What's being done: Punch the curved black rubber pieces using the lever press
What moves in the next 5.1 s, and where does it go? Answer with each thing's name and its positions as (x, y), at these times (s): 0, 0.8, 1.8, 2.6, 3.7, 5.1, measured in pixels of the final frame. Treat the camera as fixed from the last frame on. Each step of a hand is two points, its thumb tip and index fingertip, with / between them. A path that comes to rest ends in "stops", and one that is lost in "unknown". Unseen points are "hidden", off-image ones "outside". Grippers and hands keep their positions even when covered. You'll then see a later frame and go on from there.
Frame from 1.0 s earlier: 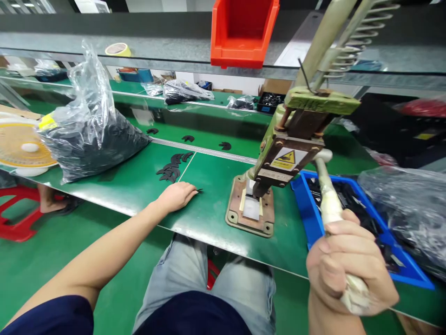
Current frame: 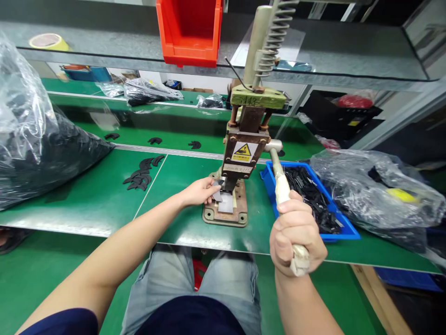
press lever with taped handle: (282, 189) (283, 186) (281, 183) (282, 186) (281, 188) (366, 137)
curved black rubber piece: (217, 191) hidden (224, 189) (224, 189) (224, 189) (221, 218)
curved black rubber piece: hidden hidden (167, 160) (187, 182) (216, 189) (209, 215)
right hand: (276, 231)/(279, 239) (276, 230)/(280, 240) (277, 225)/(279, 236) (276, 229)/(279, 238) (276, 229)/(280, 238) (218, 218)/(218, 215)

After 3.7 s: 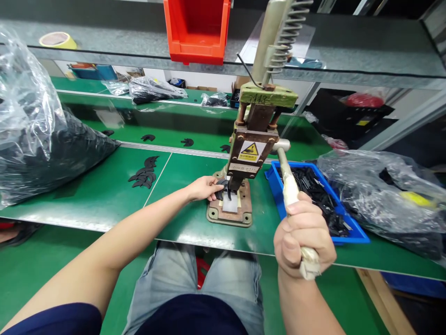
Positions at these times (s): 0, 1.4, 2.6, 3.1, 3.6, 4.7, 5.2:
press lever with taped handle: (291, 189) (375, 142) stops
curved black rubber piece: (229, 191) (226, 218) (236, 224) (285, 174) hidden hidden hidden
curved black rubber piece: (220, 189) (215, 215) (228, 225) (285, 173) hidden hidden hidden
left hand: (227, 187)/(218, 189) (225, 212)/(212, 215) (233, 222)/(225, 214) (211, 212)/(206, 217) (210, 215)/(207, 219) (219, 259)/(211, 256) (220, 261)/(211, 255)
right hand: (285, 232)/(288, 241) (223, 218)/(223, 215) (243, 227)/(240, 223) (288, 163)/(290, 163) (305, 163)/(309, 159) (299, 205)/(300, 201) (300, 205)/(301, 202)

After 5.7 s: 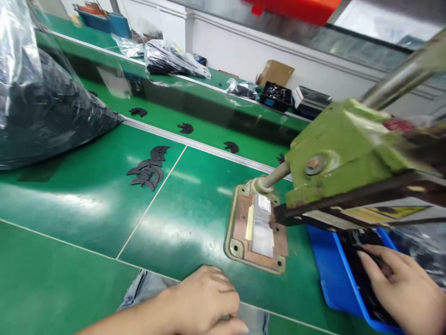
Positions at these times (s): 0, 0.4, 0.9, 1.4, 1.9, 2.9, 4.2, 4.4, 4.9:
press lever with taped handle: outside outside outside outside hidden (408, 272) (423, 288) stops
pile of curved black rubber pieces: (149, 168) (149, 168) (149, 168) (149, 168) (149, 168) (149, 168) (211, 235) (220, 248) hidden
small black plastic clip: hidden (351, 289) (271, 323) (276, 321) (262, 238) hidden hidden hidden hidden
left hand: (246, 334)/(231, 318) (238, 299)/(231, 304) (252, 332)/(261, 311) outside/(260, 315) (263, 243)/(251, 228) (207, 186)/(197, 195) (225, 201)/(220, 192) (225, 197)/(218, 194) (227, 196)/(229, 191)

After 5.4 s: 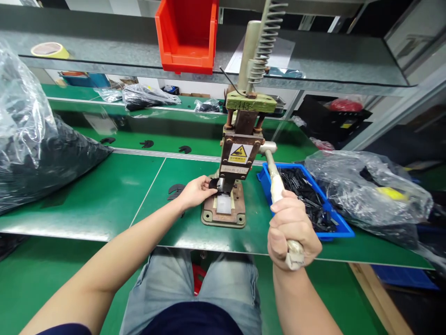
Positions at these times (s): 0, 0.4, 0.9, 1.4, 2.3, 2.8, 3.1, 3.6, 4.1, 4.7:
press lever with taped handle: (277, 188) (278, 188) (278, 187) (277, 187) (276, 188) (276, 187) (275, 186) (274, 187) (298, 180) (343, 137)
curved black rubber piece: (213, 185) (218, 191) (219, 192) (223, 192) (223, 192) (223, 192) (223, 192) (223, 192) (221, 191) (216, 218)
curved black rubber piece: hidden hidden hidden hidden (200, 188) (210, 191) (214, 190) (214, 191) (213, 191) (206, 214)
left hand: (217, 190)/(211, 188) (222, 188)/(214, 191) (228, 192)/(222, 191) (197, 185)/(194, 179) (197, 189)/(201, 187) (215, 188)/(210, 188) (220, 189)/(213, 190) (221, 190)/(211, 190) (221, 189)/(212, 192) (212, 209)/(201, 214)
right hand: (272, 227)/(275, 237) (273, 227)/(275, 237) (272, 226)/(274, 236) (271, 226)/(275, 235) (272, 224)/(275, 235) (272, 225)/(275, 235) (272, 224)/(275, 235) (274, 222)/(275, 234) (300, 195)/(315, 181) (211, 218)/(214, 213)

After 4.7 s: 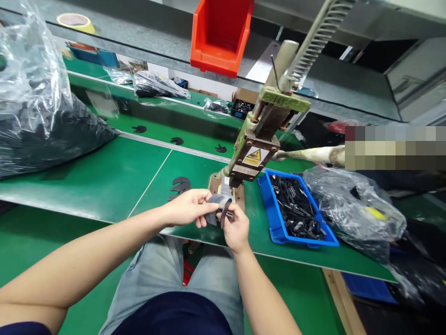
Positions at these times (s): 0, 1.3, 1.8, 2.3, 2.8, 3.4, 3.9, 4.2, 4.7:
press lever with taped handle: (338, 155) (338, 155) (338, 155) (338, 155) (338, 155) (338, 155) (338, 155) (338, 155) (363, 158)
curved black rubber piece: (224, 213) (226, 228) hidden hidden hidden hidden hidden hidden hidden
curved black rubber piece: (215, 208) (218, 226) hidden hidden hidden hidden hidden hidden hidden
small black plastic clip: hidden hidden hidden hidden hidden (295, 209) (232, 230) (233, 230) (224, 191)
left hand: (224, 204)/(210, 208) (230, 220)/(223, 219) (214, 219)/(206, 225) (213, 220)/(206, 226) (212, 224)/(205, 229) (213, 218)/(207, 224) (232, 237)/(234, 229) (233, 233)/(229, 234) (222, 190)/(220, 190)
right hand: (218, 213)/(220, 208) (231, 229)/(226, 225) unknown

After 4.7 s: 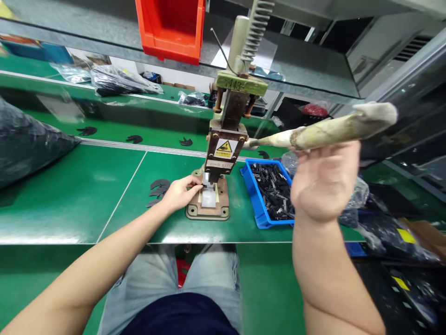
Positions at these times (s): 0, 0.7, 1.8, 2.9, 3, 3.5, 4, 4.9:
press lever with taped handle: (317, 136) (257, 180) stops
curved black rubber piece: hidden hidden (184, 183) (204, 186) stops
curved black rubber piece: hidden hidden hidden hidden hidden (157, 189) (170, 182) (191, 177)
left hand: (202, 186)/(200, 186) (199, 186)/(203, 184) (184, 186)/(184, 184) (212, 185)/(209, 185) (212, 185)/(208, 185) (159, 194)/(165, 184) (168, 185)/(171, 184) (194, 181)/(188, 183)
right hand: (343, 158)/(328, 130) (252, 222)/(256, 230) (253, 220)/(258, 229) (256, 222)/(256, 229) (255, 223)/(256, 230) (253, 219)/(258, 228) stops

